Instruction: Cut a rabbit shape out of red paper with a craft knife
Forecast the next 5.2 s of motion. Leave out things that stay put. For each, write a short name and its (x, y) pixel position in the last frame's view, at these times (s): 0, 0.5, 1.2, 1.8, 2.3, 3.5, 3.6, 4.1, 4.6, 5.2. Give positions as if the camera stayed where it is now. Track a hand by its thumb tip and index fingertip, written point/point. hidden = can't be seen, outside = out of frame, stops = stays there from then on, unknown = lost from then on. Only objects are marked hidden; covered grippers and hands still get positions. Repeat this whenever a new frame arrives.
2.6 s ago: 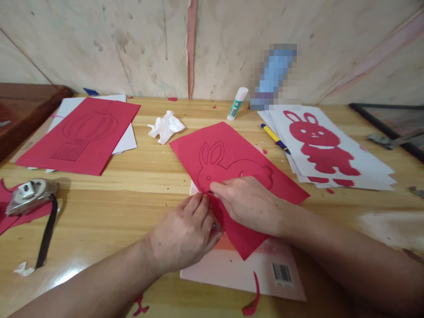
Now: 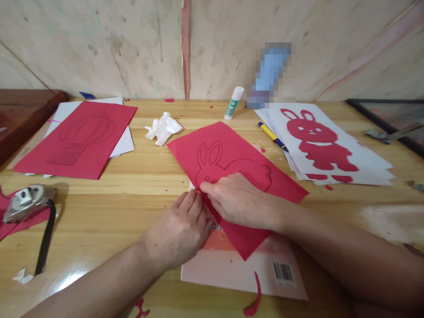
red paper with rabbit outline: (233, 179) (234, 179) (234, 183) (233, 180) (231, 178) (229, 189) (227, 189) (223, 188) (220, 189) (217, 188)
craft knife: hidden hidden (236, 170) (296, 169) (290, 171) (263, 219) (259, 220) (249, 227) (243, 234) (243, 230)
left hand: (208, 222)/(207, 212) (209, 220)/(207, 214) (193, 198)/(202, 192) (181, 178)/(191, 170) (186, 179)/(188, 180) (211, 237)/(215, 230) stops
right hand: (213, 200)/(212, 201) (217, 197)/(214, 200) (219, 172)/(220, 171) (278, 176)/(278, 162) (285, 179)/(269, 168) (242, 218)/(238, 221) (244, 220)/(237, 223) (234, 221)/(235, 223) (229, 225)/(232, 229) (229, 225)/(229, 228)

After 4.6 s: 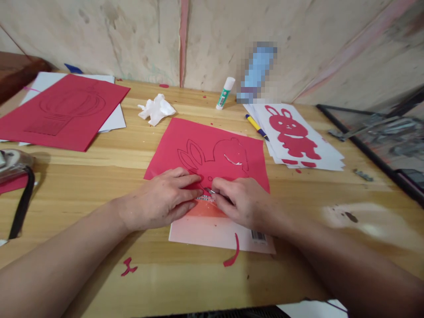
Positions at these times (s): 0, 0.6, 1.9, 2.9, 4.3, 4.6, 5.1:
craft knife: (227, 202) (227, 199) (229, 198) hidden hidden hidden (251, 198)
right hand: (216, 195)/(218, 199) (215, 195)/(215, 199) (217, 196)/(216, 198) (229, 197)/(222, 200) (236, 200)/(226, 204) (236, 199)/(228, 204) (238, 197)/(228, 202)

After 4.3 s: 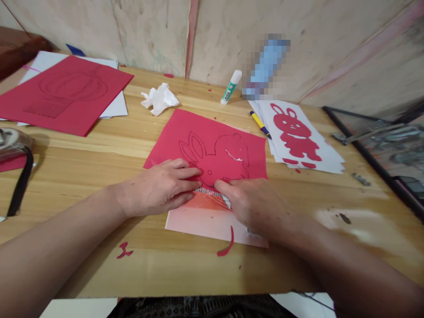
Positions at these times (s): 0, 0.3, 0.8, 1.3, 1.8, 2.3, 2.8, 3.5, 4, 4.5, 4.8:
craft knife: hidden hidden (248, 193) (249, 187) (244, 186) (251, 185) (228, 193) (224, 194) stops
right hand: (234, 194)/(223, 197) (234, 193)/(225, 197) (236, 191)/(225, 196) (236, 191)/(230, 196) (228, 186)/(226, 189) (236, 187)/(235, 195) (214, 185)/(216, 189) (210, 185)/(213, 192) stops

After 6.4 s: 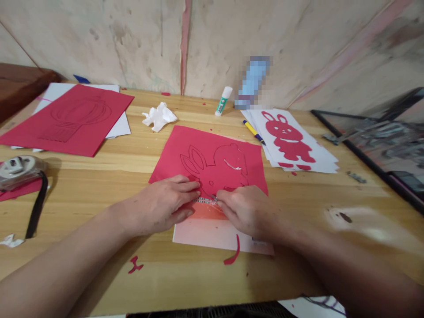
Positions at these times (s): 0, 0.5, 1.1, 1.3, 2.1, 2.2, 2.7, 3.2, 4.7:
craft knife: (236, 207) (229, 209) (229, 213) (229, 213) (229, 213) (229, 213) (230, 213) (231, 213) (234, 202)
left hand: (195, 209)/(204, 199) (192, 210)/(204, 197) (191, 211)/(201, 202) (192, 211)/(202, 200) (188, 211)/(202, 201) stops
right hand: (222, 204)/(225, 208) (210, 190)/(214, 197) (208, 191)/(212, 198) (209, 191)/(212, 198) (209, 191)/(211, 197) (209, 191)/(210, 198) (209, 191)/(212, 198) (210, 193)/(213, 199) (219, 197)/(221, 202)

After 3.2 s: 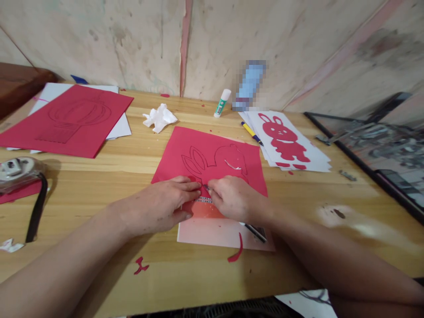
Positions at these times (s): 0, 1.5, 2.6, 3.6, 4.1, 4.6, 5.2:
red paper with rabbit outline: (211, 164) (214, 165) (217, 167) (223, 168) stops
craft knife: (233, 212) (236, 201) (256, 145) (266, 140) (226, 182) (224, 187) (224, 188)
left hand: (191, 211)/(204, 202) (193, 212)/(205, 197) (180, 187)/(184, 189) (194, 197)/(198, 199) (198, 203)/(208, 196) (196, 202)/(208, 197) (195, 202)/(208, 197)
right hand: (213, 193)/(215, 199) (222, 196)/(223, 202) (254, 146)/(253, 146) (259, 139)/(258, 144) (220, 181)/(216, 183) (219, 186)/(214, 188) (221, 187)/(213, 189)

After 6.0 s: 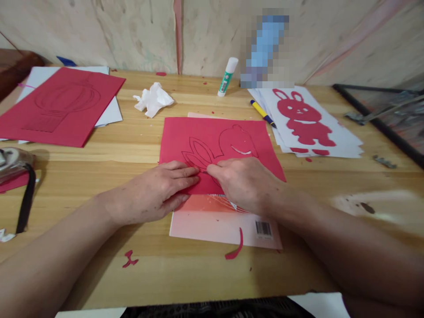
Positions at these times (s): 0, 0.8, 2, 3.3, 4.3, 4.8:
red paper with rabbit outline: (218, 153) (218, 154) (219, 153) (226, 151) (226, 151) (222, 152)
craft knife: (224, 177) hidden hidden (221, 164) stops
left hand: (189, 193)/(204, 184) (189, 194)/(202, 182) (189, 194)/(202, 181) (185, 191)/(198, 186) (184, 185)/(196, 179) (191, 196)/(197, 182)
right hand: (223, 178)/(214, 181) (225, 178)/(217, 181) (229, 179)/(220, 182) (210, 166)/(209, 162) (211, 167)/(208, 160) (214, 159)/(214, 164)

